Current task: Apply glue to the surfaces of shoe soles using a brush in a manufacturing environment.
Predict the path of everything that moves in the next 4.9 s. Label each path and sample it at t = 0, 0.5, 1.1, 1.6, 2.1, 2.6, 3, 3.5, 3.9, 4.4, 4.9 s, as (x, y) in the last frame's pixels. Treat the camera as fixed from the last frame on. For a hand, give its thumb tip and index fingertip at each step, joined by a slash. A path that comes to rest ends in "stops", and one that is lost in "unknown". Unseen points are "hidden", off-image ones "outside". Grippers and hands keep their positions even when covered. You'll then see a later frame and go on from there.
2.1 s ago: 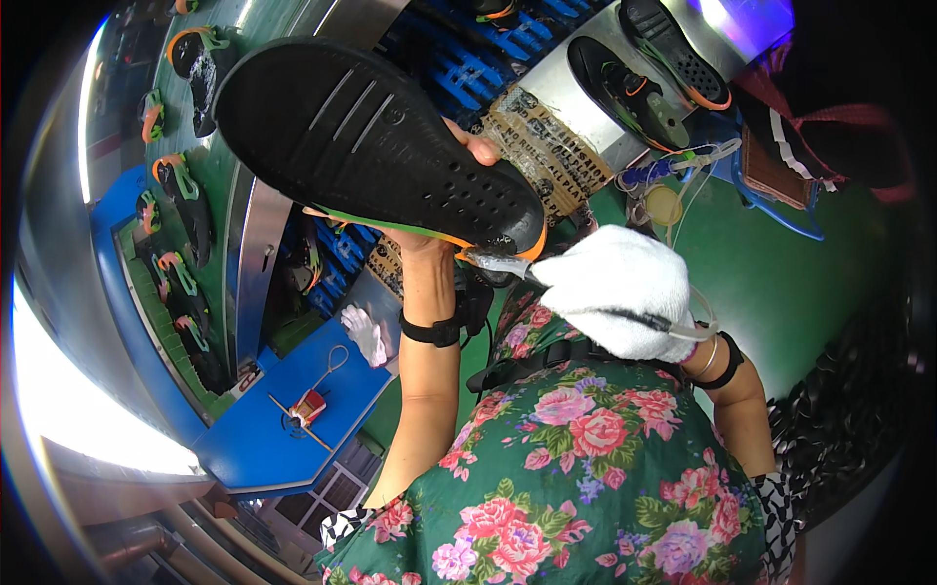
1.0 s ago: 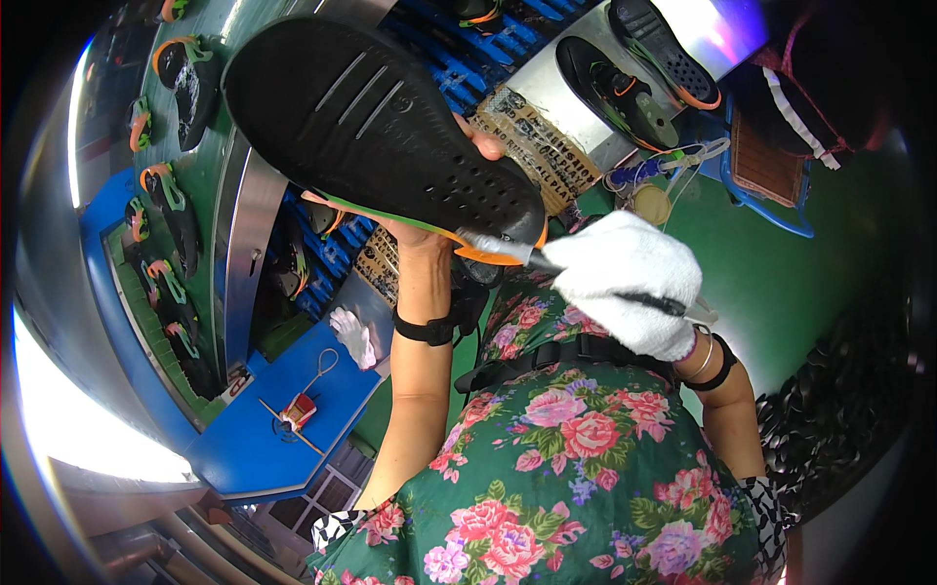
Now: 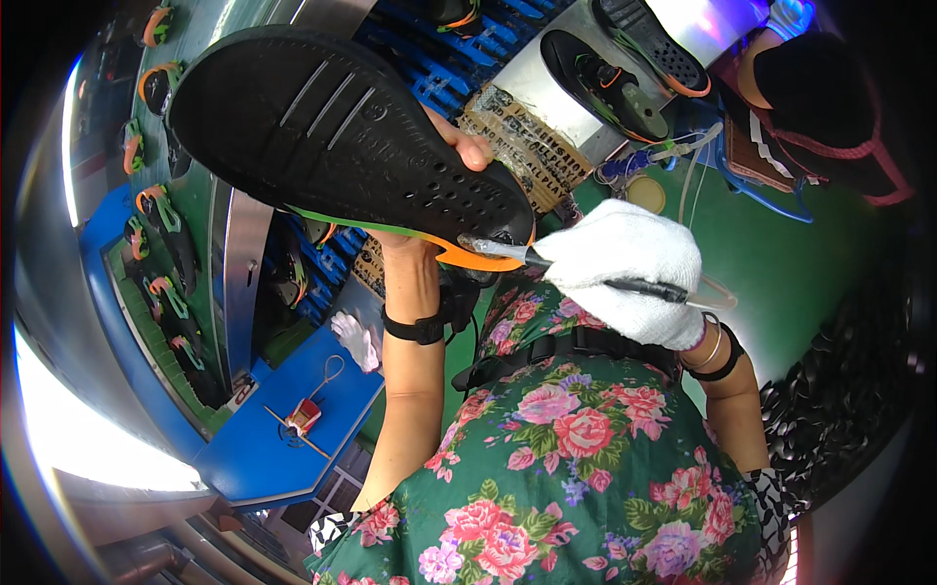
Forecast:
glue brush with black handle: (539, 256) (541, 264) (571, 281) (561, 266) (553, 263) (567, 220) (571, 191) (586, 195) (591, 199) (558, 168) (547, 159)
black sole with orange-green trim: (348, 149) (370, 135) (408, 119) (461, 125) (541, 126) (497, 152) (484, 152) (501, 166) (503, 167) (517, 172) (492, 153)
left hand: (359, 177)/(434, 141) (348, 188)/(454, 129) (348, 160)/(462, 110) (329, 130)/(511, 66) (438, 78)/(564, 106) (411, 113)/(507, 119) (476, 163)/(516, 148) (481, 176)/(515, 165) (457, 193)/(496, 177) (455, 167)/(562, 132) (451, 188)/(512, 150)
right hand: (571, 283)/(568, 276) (574, 292)/(572, 285) (582, 287)/(580, 276) (595, 301)/(582, 291) (581, 315)/(559, 299) (585, 232)/(580, 215) (574, 217)/(565, 197) (592, 221)/(584, 206) (602, 225)/(606, 212) (604, 231)/(593, 209) (586, 237)/(569, 192)

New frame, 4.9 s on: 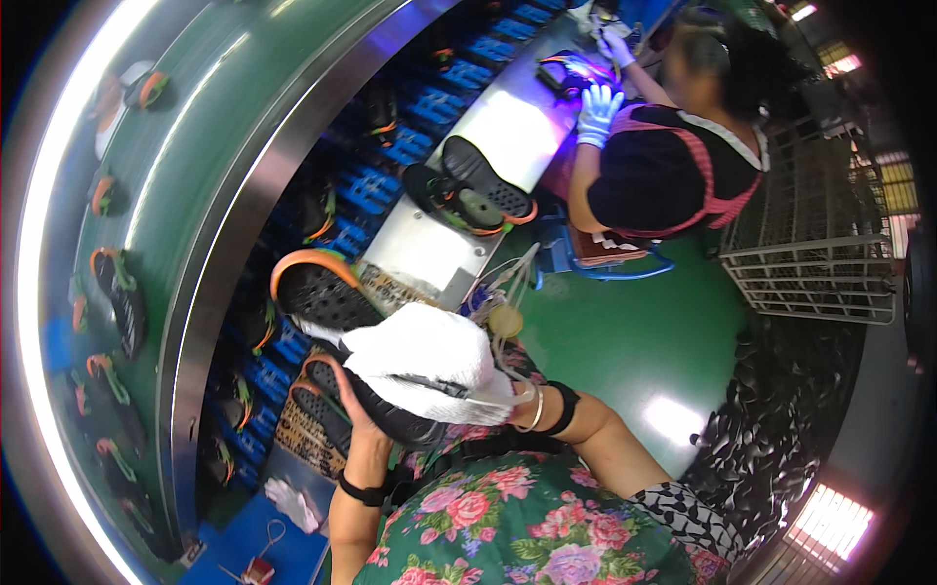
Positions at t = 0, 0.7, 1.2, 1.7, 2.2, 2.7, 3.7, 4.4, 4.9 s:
glue brush with black handle: (348, 345) (368, 351) (384, 346) (376, 375) (393, 362) (400, 403) (411, 385) (407, 398) (419, 285)
black sole with orange-green trim: (348, 333) (361, 302) (337, 315) (323, 302) (306, 307) (317, 303) (399, 295) (402, 289) (393, 295)
left hand: (324, 365)/(363, 328) (337, 339)/(394, 318) (313, 328)/(385, 275) (296, 326)/(355, 264) (274, 327)/(330, 257) (270, 330)/(357, 258) (328, 307)/(373, 288) (341, 301)/(385, 291) (348, 301)/(407, 286)
right hand: (384, 383)/(360, 361) (407, 377)/(391, 364) (416, 378)/(404, 368) (402, 413)/(385, 405) (425, 390)/(411, 383) (428, 420)/(412, 416) (446, 413)/(421, 412) (442, 415)/(425, 409) (436, 304)/(426, 297)

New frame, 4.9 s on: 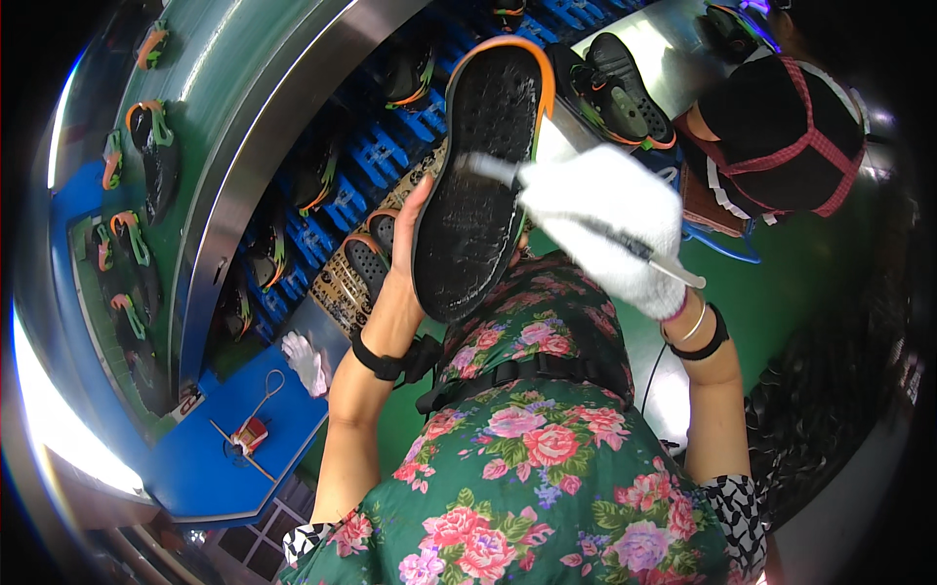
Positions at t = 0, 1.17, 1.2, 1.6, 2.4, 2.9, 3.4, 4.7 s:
glue brush with black handle: (530, 181) (587, 244) (585, 242) (549, 216) (454, 234) (399, 340) (403, 345) (453, 228)
black sole with orange-green trim: (480, 183) (325, 223) (330, 229) (338, 303) (341, 325) stops
black sole with orange-green trim: (367, 265) (367, 265) (367, 265) (367, 265) (367, 265) (369, 268) (351, 292) (390, 308)
left hand: (422, 176)/(500, 177) (321, 245)/(378, 247) (318, 247)/(380, 247) (316, 324)/(353, 290) (391, 359)/(403, 326) (393, 299)/(398, 289) (395, 349)/(406, 306) (359, 309)/(441, 270)
right hand: (543, 211)/(536, 200) (611, 250)/(608, 228) (607, 246)/(601, 224) (572, 211)/(564, 192) (477, 221)/(455, 207) (452, 387)/(413, 376) (459, 383)/(424, 377) (477, 260)/(469, 247)

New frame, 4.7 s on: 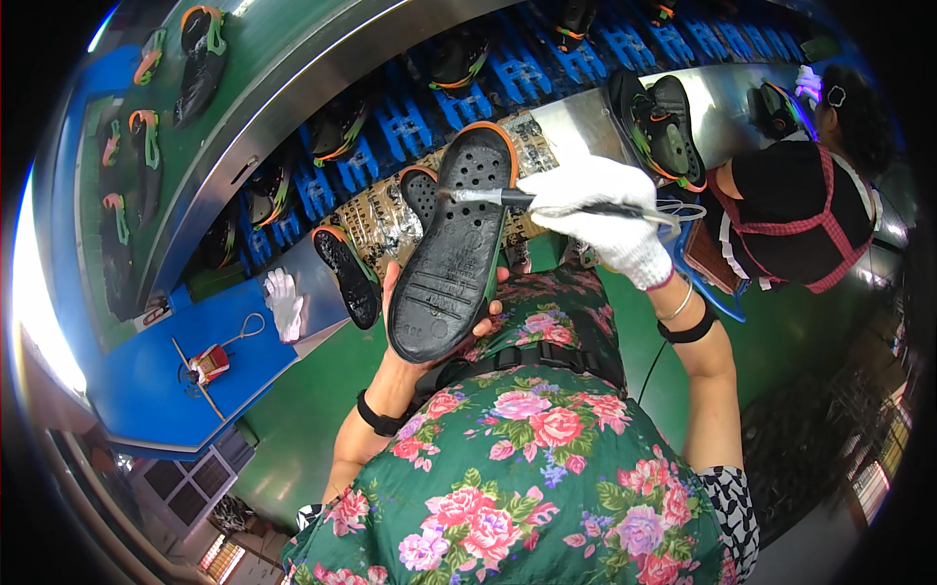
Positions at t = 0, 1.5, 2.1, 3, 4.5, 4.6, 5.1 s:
glue brush with black handle: (518, 197) (527, 194) (615, 211) (572, 222) (617, 195) (620, 192) (625, 201)
black sole with orange-green trim: (454, 246) (471, 208) (391, 143) outside stops
black sole with orange-green trim: (422, 196) (422, 196) (422, 196) (415, 239) outside outside outside
left hand: (388, 256)/(480, 239) (393, 238)/(467, 212) (283, 249)/(423, 156) (415, 221)/(376, 204) outside outside outside
right hand: (531, 233)/(528, 218) (548, 218)/(544, 198) (625, 238)/(632, 218) (585, 228)/(579, 209) (632, 201)/(625, 190) (632, 200)/(625, 189) (631, 214)/(627, 198)

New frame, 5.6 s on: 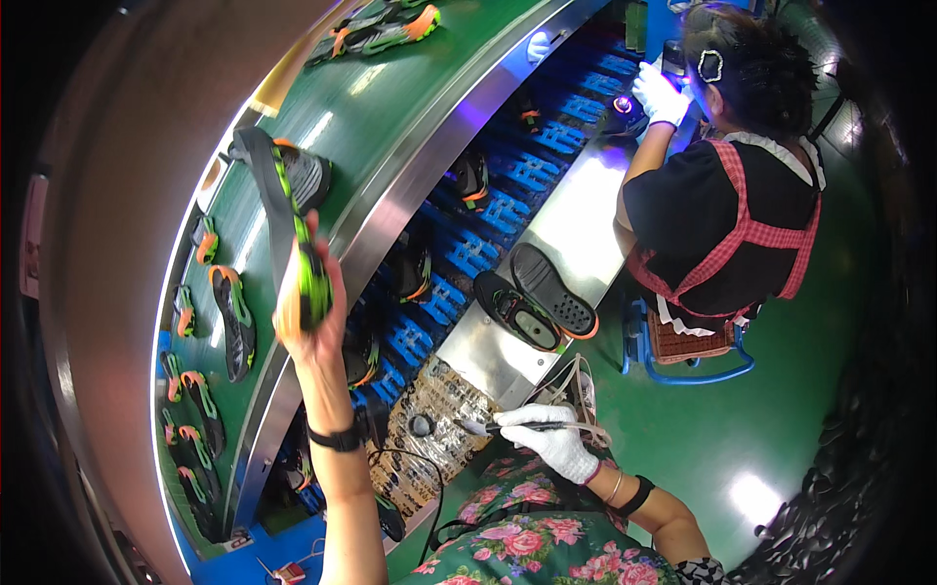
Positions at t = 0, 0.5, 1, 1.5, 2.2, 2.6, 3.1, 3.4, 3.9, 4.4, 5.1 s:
glue brush with black handle: (501, 427) (456, 432) (361, 447) (326, 454) (342, 446) (345, 466) (364, 456) (373, 459) (388, 483) (398, 480) (409, 478)
black sole with orange-green trim: (288, 227) (380, 436) (401, 442) (388, 421) (378, 416) (377, 419) (373, 419) (369, 421) (357, 425) (346, 424) (335, 419)
left hand: (279, 274)/(292, 228) (388, 464)/(405, 425) (348, 450)/(382, 414) (361, 461)/(389, 434) (361, 450)/(413, 420) (359, 448)/(418, 424) (353, 448)/(415, 423) (345, 444)/(417, 428) (331, 453)/(404, 437) (333, 443)/(385, 426) (329, 453)/(378, 417)
right hand: (508, 433)/(502, 421) (475, 444)/(464, 432) (385, 464)/(370, 453) (364, 480)/(335, 462) (374, 482)/(344, 467) (377, 494)/(351, 484) (392, 487)/(368, 479) (404, 487)/(381, 479) (415, 502)/(396, 489) (421, 502)/(406, 495) (432, 495)/(420, 487)

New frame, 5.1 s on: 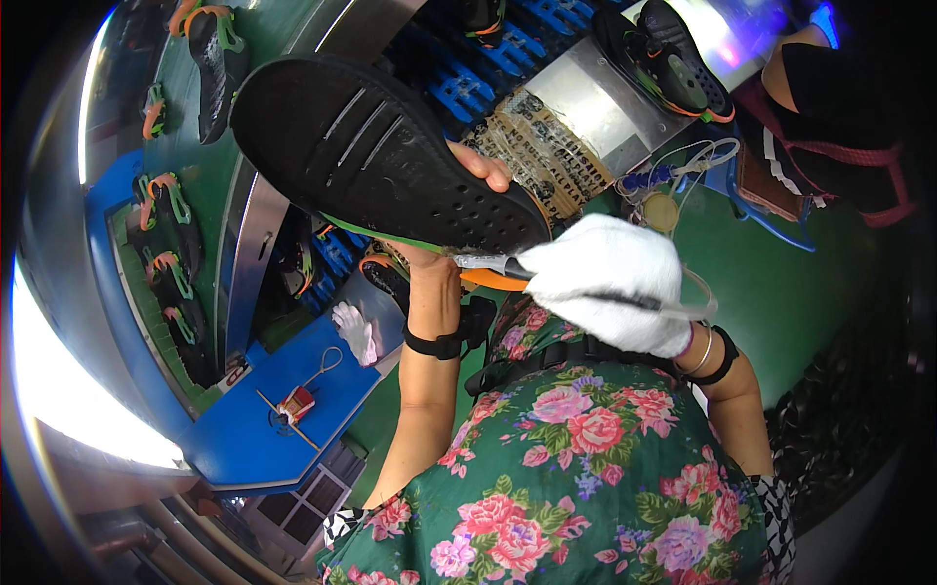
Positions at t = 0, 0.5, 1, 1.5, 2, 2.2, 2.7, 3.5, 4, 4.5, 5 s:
glue brush with black handle: (518, 268) (536, 263) (550, 250) (563, 248) (571, 260) (556, 273) (559, 273) (587, 254) (586, 246) (597, 251) (578, 271)
black sole with orange-green trim: (384, 164) (380, 155) (375, 141) (382, 127) (410, 124) (416, 121) (413, 122) (418, 112) (430, 108) (434, 106) (441, 100)
left hand: (372, 230)/(461, 160) (363, 214)/(464, 155) (361, 202)/(470, 142) (370, 182)/(486, 130) (356, 172)/(502, 119) (363, 175)/(505, 120) (394, 168)/(507, 119) (385, 177)/(524, 125) (394, 163)/(533, 118) (384, 146)/(534, 117) (369, 141)/(530, 98)
right hand: (553, 299)/(542, 286) (567, 289)/(560, 277) (579, 278)/(573, 264) (592, 280)/(589, 266) (597, 302)/(595, 288) (591, 315)/(589, 310) (596, 317)/(592, 312) (614, 292)/(617, 275) (615, 280)/(615, 266) (624, 278)/(625, 264) (613, 315)/(609, 307)

